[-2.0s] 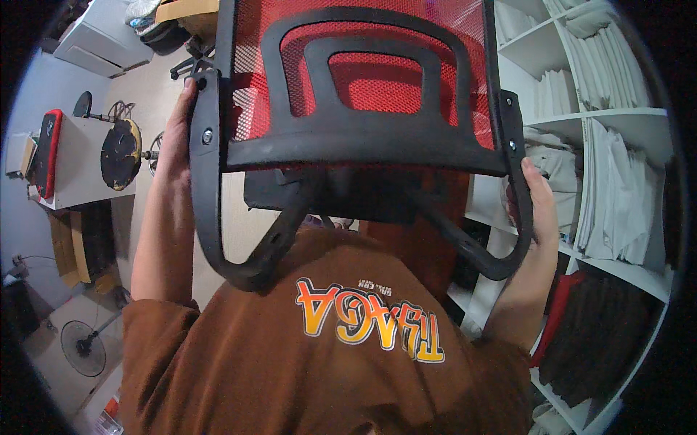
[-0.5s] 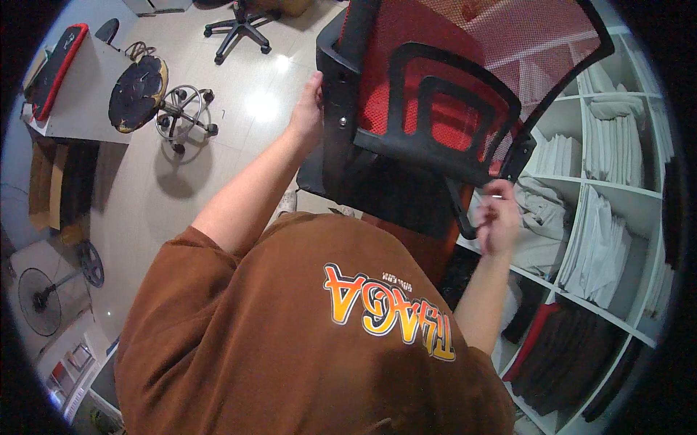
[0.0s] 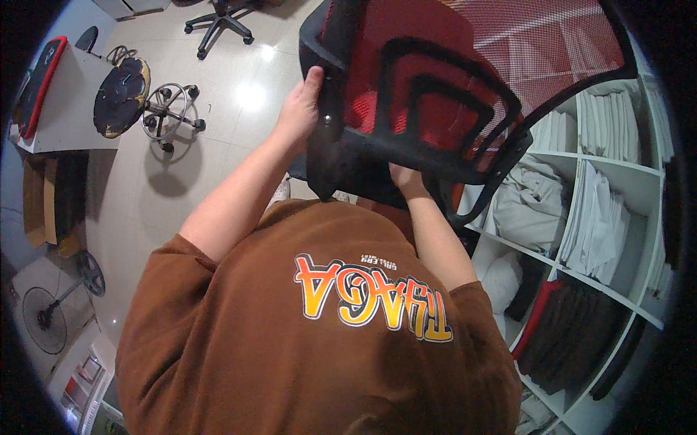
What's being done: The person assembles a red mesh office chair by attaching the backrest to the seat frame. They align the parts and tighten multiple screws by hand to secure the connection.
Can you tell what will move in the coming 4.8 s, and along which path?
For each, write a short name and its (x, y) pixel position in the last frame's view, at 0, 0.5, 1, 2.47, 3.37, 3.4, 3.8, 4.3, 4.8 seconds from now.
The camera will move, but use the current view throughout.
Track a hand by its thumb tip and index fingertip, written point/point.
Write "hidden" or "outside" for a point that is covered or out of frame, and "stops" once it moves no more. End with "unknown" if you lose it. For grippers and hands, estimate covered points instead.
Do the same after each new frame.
red mesh chair backrest: (463, 92) (436, 58) (480, 70) (465, 48) (469, 55) (471, 53) (470, 53) (477, 59) (456, 57)
black plastic armrest: (325, 136) (331, 117) (355, 130) (361, 135) (355, 129) (356, 128) (358, 129) (392, 152) (368, 152)
metal hex key: hidden (396, 167) (363, 106) hidden hidden hidden hidden hidden (384, 144)
silver screw: (327, 120) (331, 83) (360, 106) (361, 103) hidden hidden hidden hidden (375, 130)
left hand: (313, 65)/(332, 81) (318, 32)/(345, 58) (353, 40)/(367, 65) (358, 47)/(371, 72) (355, 55)/(374, 77) (357, 56)/(376, 77) (364, 60)/(381, 84) (387, 77)/(405, 98) (357, 66)/(380, 88)
right hand: (386, 149)/(390, 140) (396, 159)/(399, 152) (374, 116)/(370, 97) (375, 119)/(367, 112) (352, 150)/(340, 141) (353, 151)/(345, 142) (350, 157)/(364, 152) (404, 192)/(414, 179) (381, 168)/(376, 111)

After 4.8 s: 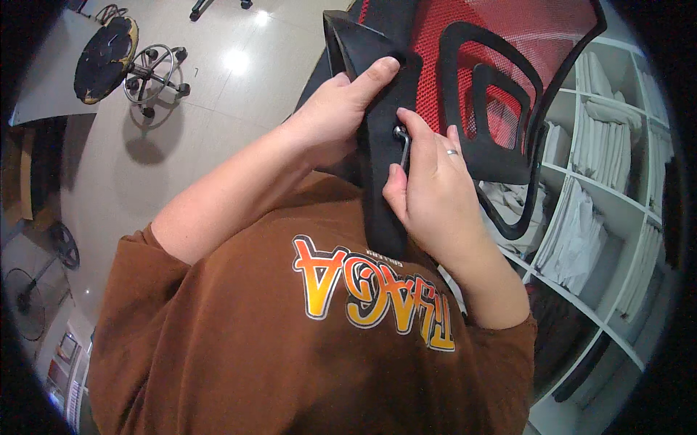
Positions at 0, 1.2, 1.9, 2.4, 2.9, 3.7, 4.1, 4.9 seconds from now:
red mesh chair backrest: (495, 76) (501, 88) (506, 89) (501, 90) (507, 88) (496, 94) (498, 90) (491, 100)
black plastic armrest: (383, 152) (387, 115) (383, 162) (381, 162) (378, 160) (375, 163) stops
metal hex key: (405, 149) hidden (407, 125) (406, 159) (404, 139) (404, 147) (395, 151) (458, 221)
silver screw: (399, 132) hidden (400, 168) (394, 162) (401, 172) (388, 179) (382, 217) (417, 162)
left hand: (391, 59)/(406, 85) (398, 67)/(401, 97) (395, 73)/(406, 103) (393, 71)/(404, 98) (391, 69)/(404, 98) (382, 66)/(398, 98) (386, 69)/(398, 98) (383, 52)/(401, 86)
right hand: (396, 171)/(404, 114) (347, 174)/(325, 141) (421, 122)/(413, 98) (412, 161)/(428, 141) (422, 133)/(417, 119) (422, 157)/(420, 136) (400, 151)/(393, 133) (455, 216)/(448, 208)

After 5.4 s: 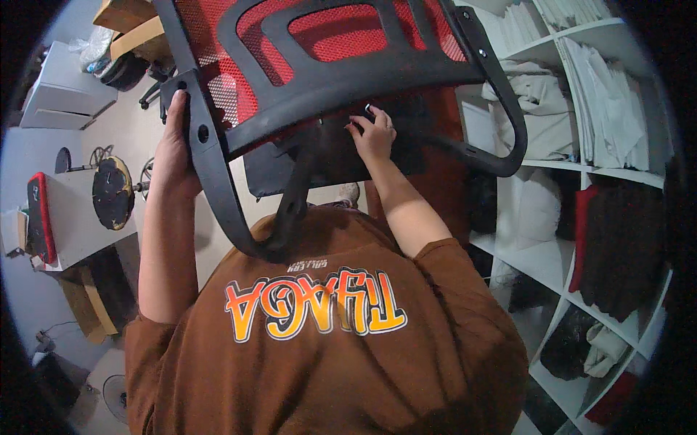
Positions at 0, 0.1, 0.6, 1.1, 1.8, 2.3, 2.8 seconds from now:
red mesh chair backrest: (321, 33) (325, 32) (302, 22) (318, 17) (287, 27) (295, 29) (376, 27)
black plastic armrest: (215, 174) (210, 174) (189, 167) (215, 159) (247, 160) (261, 162) (284, 168)
left hand: (178, 92)/(208, 100) (177, 91)/(205, 99) (165, 81)/(194, 82) (175, 80)/(207, 86) (181, 109)/(211, 101) (184, 122)/(221, 108) (240, 90)/(264, 88)
right hand: (353, 128)/(357, 119) (352, 132)/(355, 119) (435, 372)/(402, 372) (342, 139)/(330, 129) (360, 28)/(355, 21) (363, 50)/(361, 35) (463, 80)/(467, 47)

